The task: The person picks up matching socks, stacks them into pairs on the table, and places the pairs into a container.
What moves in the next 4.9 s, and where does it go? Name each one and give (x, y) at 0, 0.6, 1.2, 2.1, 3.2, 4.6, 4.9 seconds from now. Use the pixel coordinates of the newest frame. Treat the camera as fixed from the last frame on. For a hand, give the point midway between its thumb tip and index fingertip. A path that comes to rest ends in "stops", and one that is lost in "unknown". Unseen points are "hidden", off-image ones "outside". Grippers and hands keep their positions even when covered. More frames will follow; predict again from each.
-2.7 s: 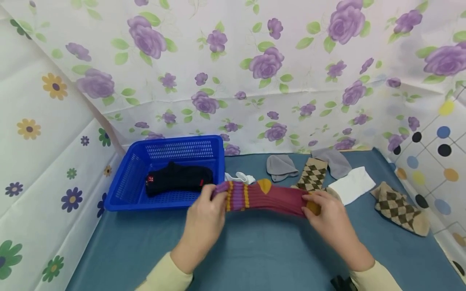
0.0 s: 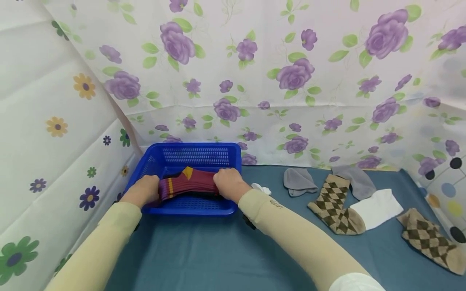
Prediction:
maroon socks with purple and yellow stripes: (188, 183) (206, 187) stops
white ankle sock: (261, 189) (261, 189) (261, 189) (265, 192) (294, 223) (289, 223) (293, 237)
right hand: (217, 183) (225, 173) (272, 199) (281, 226) (285, 217) (273, 230) (284, 210)

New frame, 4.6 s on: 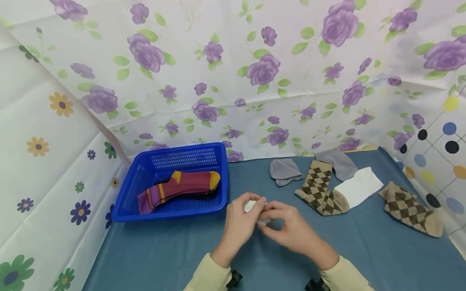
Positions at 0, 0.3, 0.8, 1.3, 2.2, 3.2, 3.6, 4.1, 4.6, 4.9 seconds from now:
white ankle sock: (252, 207) (260, 219) (267, 217) (265, 205) (270, 213) (264, 217) (265, 218) stops
left hand: (260, 198) (257, 205) (259, 210) (246, 200) (247, 208) (249, 225) (247, 228) (248, 227) (241, 222) (238, 222)
right hand: (257, 219) (266, 200) (257, 212) (274, 203) (283, 204) (279, 216) (280, 219) (280, 220) (328, 183) (342, 185)

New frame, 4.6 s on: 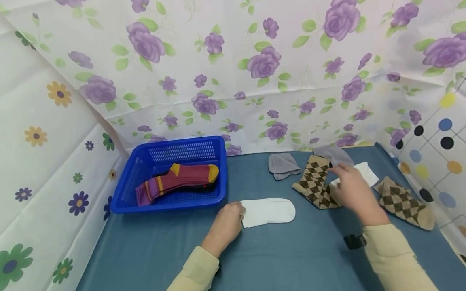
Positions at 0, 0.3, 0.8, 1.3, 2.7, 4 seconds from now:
white ankle sock: (365, 174) (347, 181) (354, 179) (351, 173) (261, 214) (270, 201)
left hand: (240, 215) (236, 215) (236, 216) (237, 215) (257, 196) (261, 195)
right hand: (326, 178) (339, 180) (341, 187) (353, 174) (254, 207) (264, 187)

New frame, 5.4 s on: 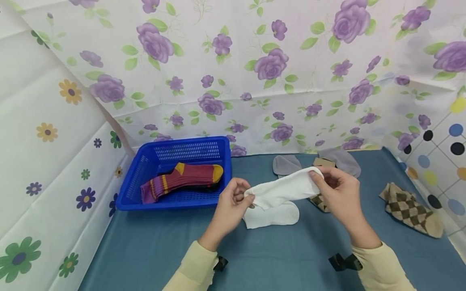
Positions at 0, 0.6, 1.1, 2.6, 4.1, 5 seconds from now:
white ankle sock: (282, 188) (279, 190) (272, 191) (272, 209) stops
left hand: (249, 191) (246, 190) (246, 188) (248, 204) (250, 212) (246, 213)
right hand: (308, 171) (304, 181) (293, 187) (288, 204) (282, 208) (284, 212)

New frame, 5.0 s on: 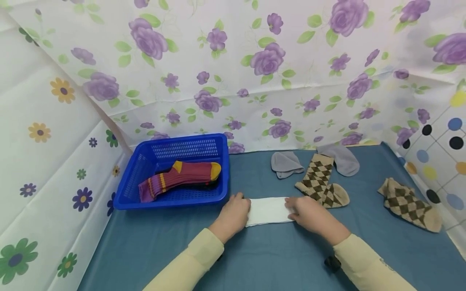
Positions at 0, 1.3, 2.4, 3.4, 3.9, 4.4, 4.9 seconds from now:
white ankle sock: (268, 219) (269, 218) (267, 200) (204, 171) (183, 174) stops
white ankle sock: (268, 209) (269, 212) (267, 193) (204, 166) (182, 169) stops
left hand: (245, 210) (242, 204) (240, 189) (186, 163) (166, 168) stops
right hand: (282, 209) (285, 205) (286, 186) (222, 165) (199, 167) (199, 169) (200, 172)

